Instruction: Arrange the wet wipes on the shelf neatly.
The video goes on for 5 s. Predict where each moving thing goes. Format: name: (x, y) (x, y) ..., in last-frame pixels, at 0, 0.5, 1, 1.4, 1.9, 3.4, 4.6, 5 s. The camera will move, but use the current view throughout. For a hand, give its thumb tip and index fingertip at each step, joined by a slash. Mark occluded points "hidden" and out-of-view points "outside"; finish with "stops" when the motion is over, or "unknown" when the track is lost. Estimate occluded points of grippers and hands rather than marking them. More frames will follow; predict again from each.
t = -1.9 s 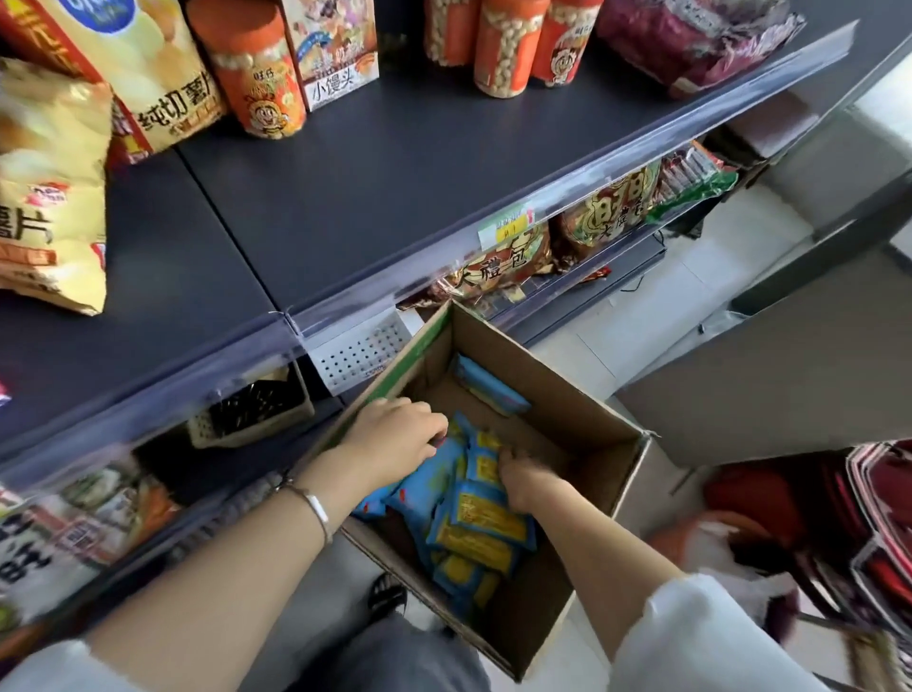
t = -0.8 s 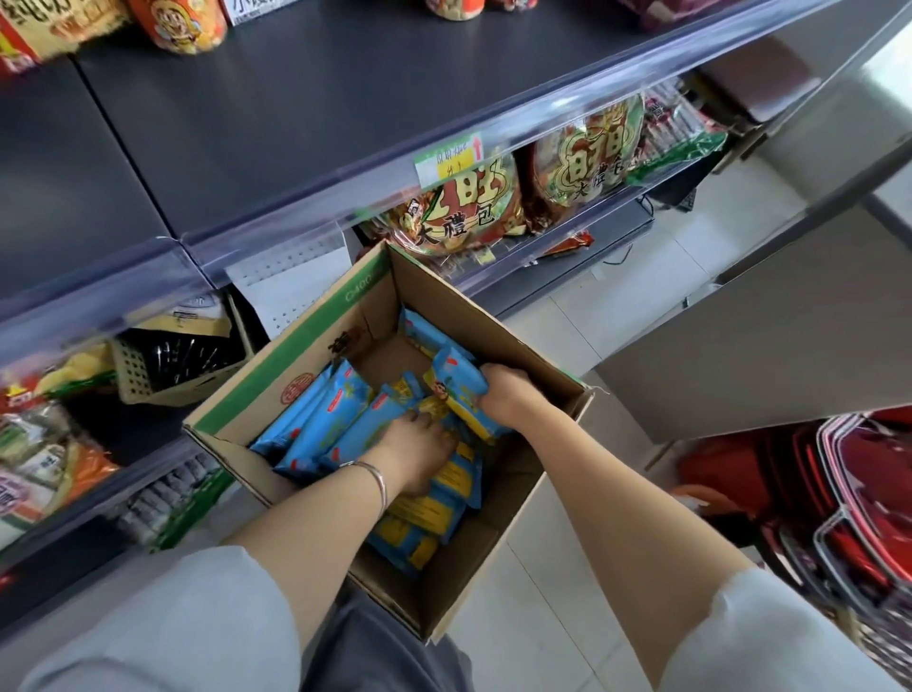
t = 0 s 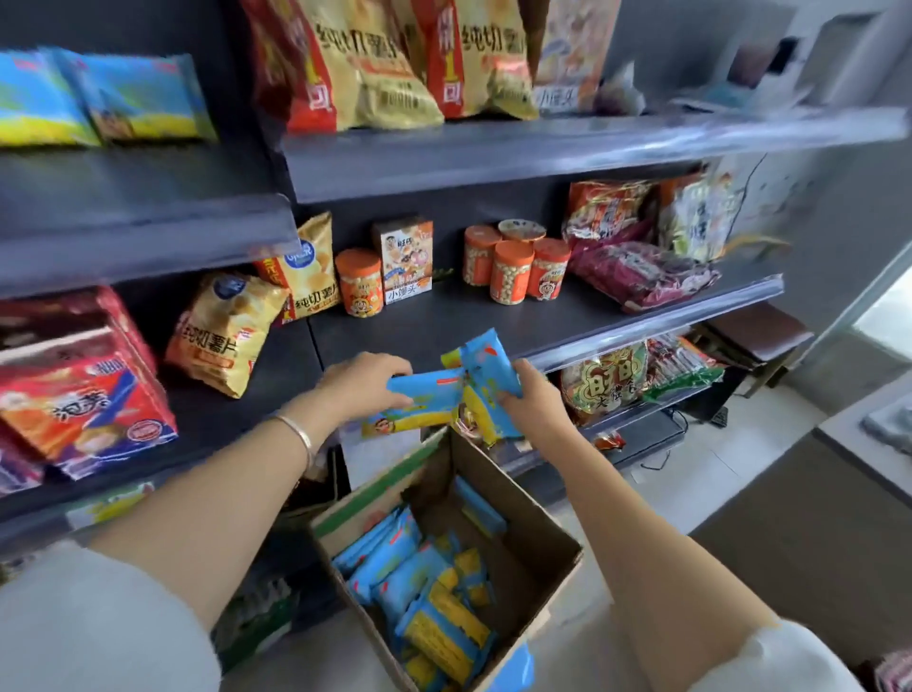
blue and yellow wet wipes pack: (487, 382) (382, 124) (104, 60) (145, 108) (128, 110) (124, 101) stops
blue and yellow wet wipes pack: (418, 401) (219, 133) outside outside outside outside stops
blue and yellow wet wipes pack: hidden hidden hidden hidden hidden hidden (438, 599) (483, 573)
left hand: (416, 399)/(413, 388) (221, 138)/(205, 111) outside outside outside (411, 449)/(416, 436) (419, 552)/(427, 548) (420, 559)/(428, 554)
right hand: (498, 390)/(503, 369) (390, 124)/(410, 81) (97, 38)/outside (134, 86)/(123, 65) (112, 83)/(85, 47) (471, 468)/(473, 441) (444, 615)/(459, 583) (478, 570)/(490, 558)

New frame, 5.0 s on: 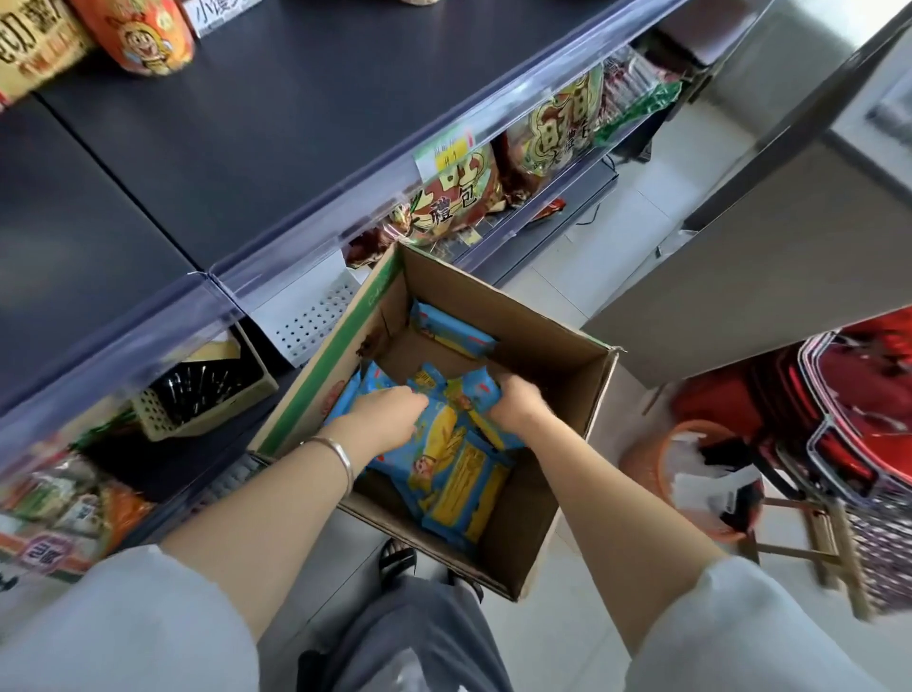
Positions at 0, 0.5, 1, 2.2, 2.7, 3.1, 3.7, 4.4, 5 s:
left hand: (411, 420)/(416, 408) (425, 427)/(428, 371) (421, 418)/(433, 357) unknown
right hand: (480, 407)/(487, 387) (497, 392)/(505, 372) (493, 394)/(498, 377) unknown

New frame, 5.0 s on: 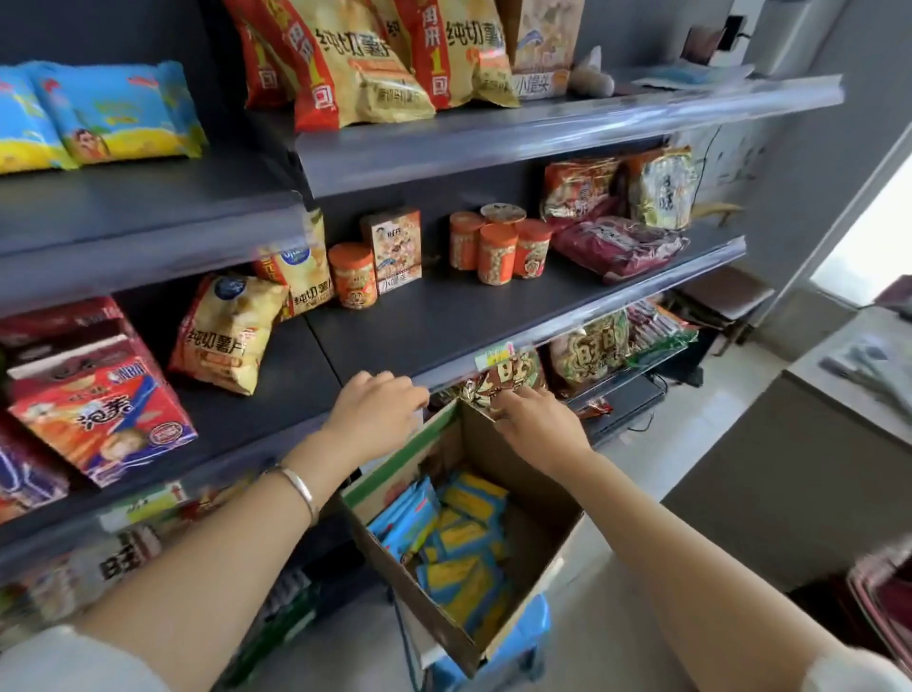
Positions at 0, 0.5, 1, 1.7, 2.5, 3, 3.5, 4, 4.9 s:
blue and yellow wet wipes pack: (475, 497) (475, 497) (468, 482) (482, 485) (454, 468) (461, 449) (458, 459) (455, 458) (453, 441)
blue and yellow wet wipes pack: (459, 539) (459, 539) (459, 539) (459, 539) (459, 539) (460, 525) (484, 516) (470, 519) (479, 498)
left hand: (423, 405)/(428, 393) (441, 460)/(445, 450) (441, 471)/(447, 468) (464, 473)/(475, 464) (444, 469)/(439, 465) (448, 451)/(444, 447) (447, 461)/(441, 455) (445, 462)/(437, 456) (442, 447)/(435, 440)
right hand: (497, 417)/(493, 397) (493, 497)/(493, 480) (476, 511)/(480, 490) (486, 486)/(486, 478) (493, 530)/(477, 509) (501, 503)/(489, 490) (501, 559)/(495, 540) (488, 526)/(474, 492) (485, 497)/(495, 500)

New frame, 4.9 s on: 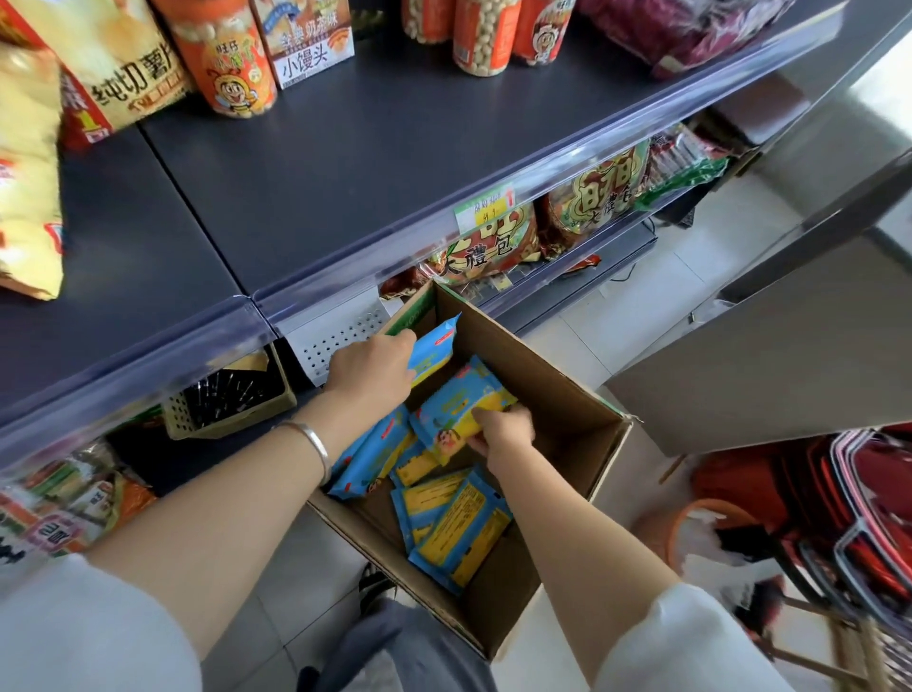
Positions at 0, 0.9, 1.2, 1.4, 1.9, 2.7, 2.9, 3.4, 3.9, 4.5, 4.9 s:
blue and yellow wet wipes pack: (428, 352) (436, 375) (437, 365) (433, 335) (365, 70) hidden hidden hidden hidden hidden hidden
blue and yellow wet wipes pack: (462, 408) (458, 448) (478, 444) (467, 403) (490, 192) hidden outside outside outside stops
left hand: (411, 358)/(400, 351) (422, 376)/(414, 370) (418, 367)/(409, 359) (398, 333)/(405, 311) (306, 73)/outside unknown
right hand: (470, 407)/(482, 407) (475, 437)/(452, 402) (478, 434)/(468, 412) (474, 394)/(477, 377) (521, 183)/(535, 148) unknown

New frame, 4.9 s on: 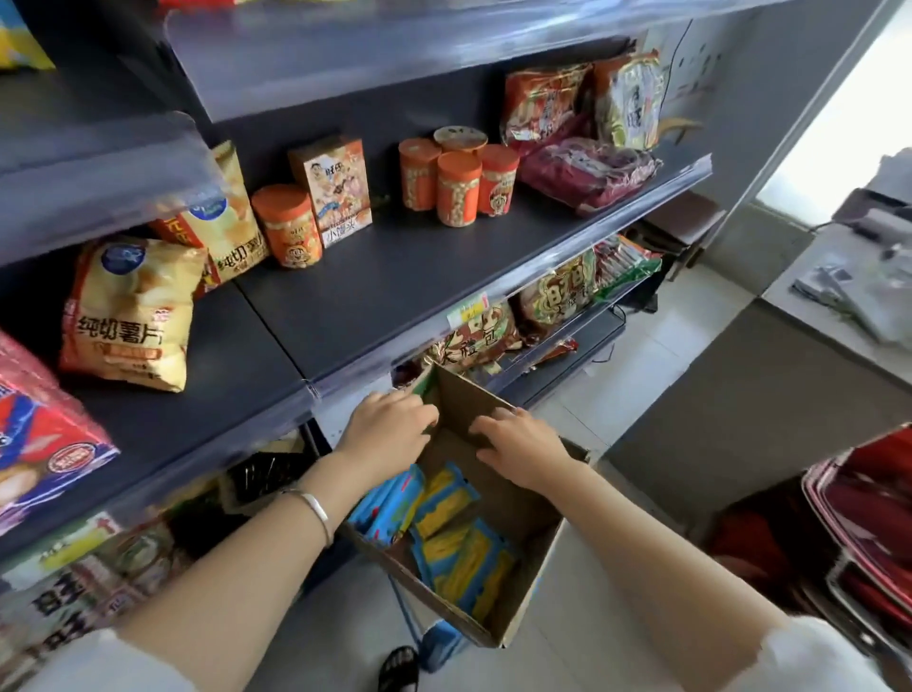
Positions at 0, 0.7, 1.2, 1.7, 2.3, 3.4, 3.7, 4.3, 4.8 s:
blue and yellow wet wipes pack: (476, 569) (472, 573) (456, 464) (459, 458) (465, 445) (422, 441) (425, 439) (428, 420) (436, 438)
blue and yellow wet wipes pack: (443, 502) (443, 502) (443, 502) (443, 502) (443, 502) (443, 502) (448, 509) (462, 462) (477, 502)
left hand: (428, 421)/(434, 414) (433, 459)/(437, 452) (451, 445)/(455, 455) (444, 453)/(443, 446) (448, 458)/(438, 448) (411, 440)/(411, 436) (409, 438)/(410, 435) (416, 422)/(414, 419) (428, 436)/(423, 432)
right hand: (476, 448)/(467, 421) (486, 540)/(475, 522) (479, 462)/(479, 450) (489, 469)/(483, 449) (476, 453)/(484, 442) (456, 489)/(439, 464) (460, 514)/(457, 476) (495, 475)/(478, 447) (481, 511)/(491, 495)

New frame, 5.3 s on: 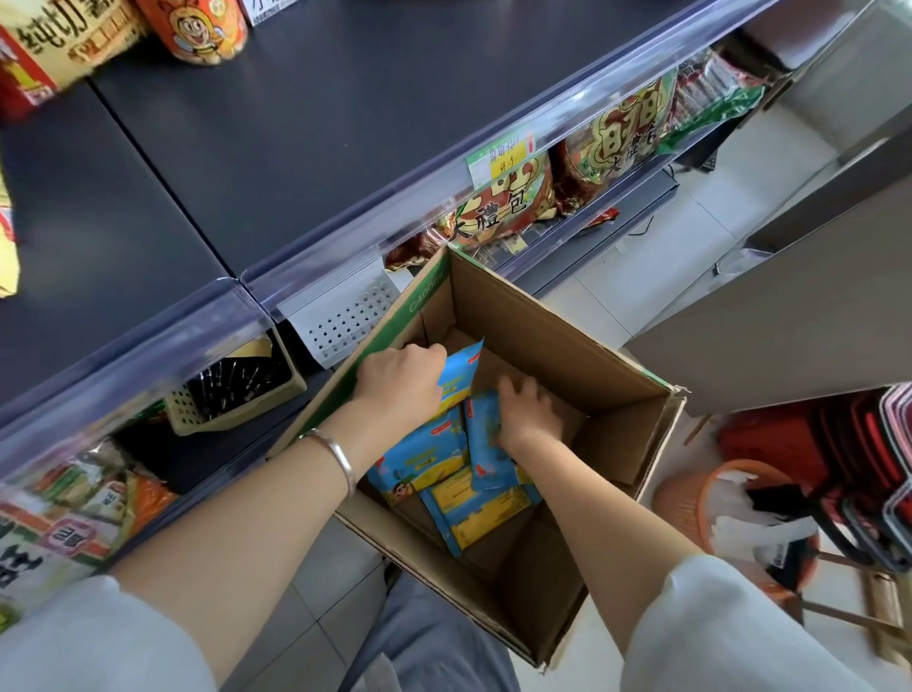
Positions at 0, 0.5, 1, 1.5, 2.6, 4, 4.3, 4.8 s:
blue and yellow wet wipes pack: (449, 378) (444, 374) (452, 346) hidden hidden hidden hidden hidden
blue and yellow wet wipes pack: (494, 442) (501, 457) (519, 428) (528, 49) hidden hidden hidden hidden
left hand: (437, 369)/(426, 366) (428, 366)/(423, 363) (429, 337)/(424, 320) unknown
right hand: (499, 433)/(501, 375) (497, 454)/(467, 400) (522, 404)/(501, 378) (590, 31)/outside unknown

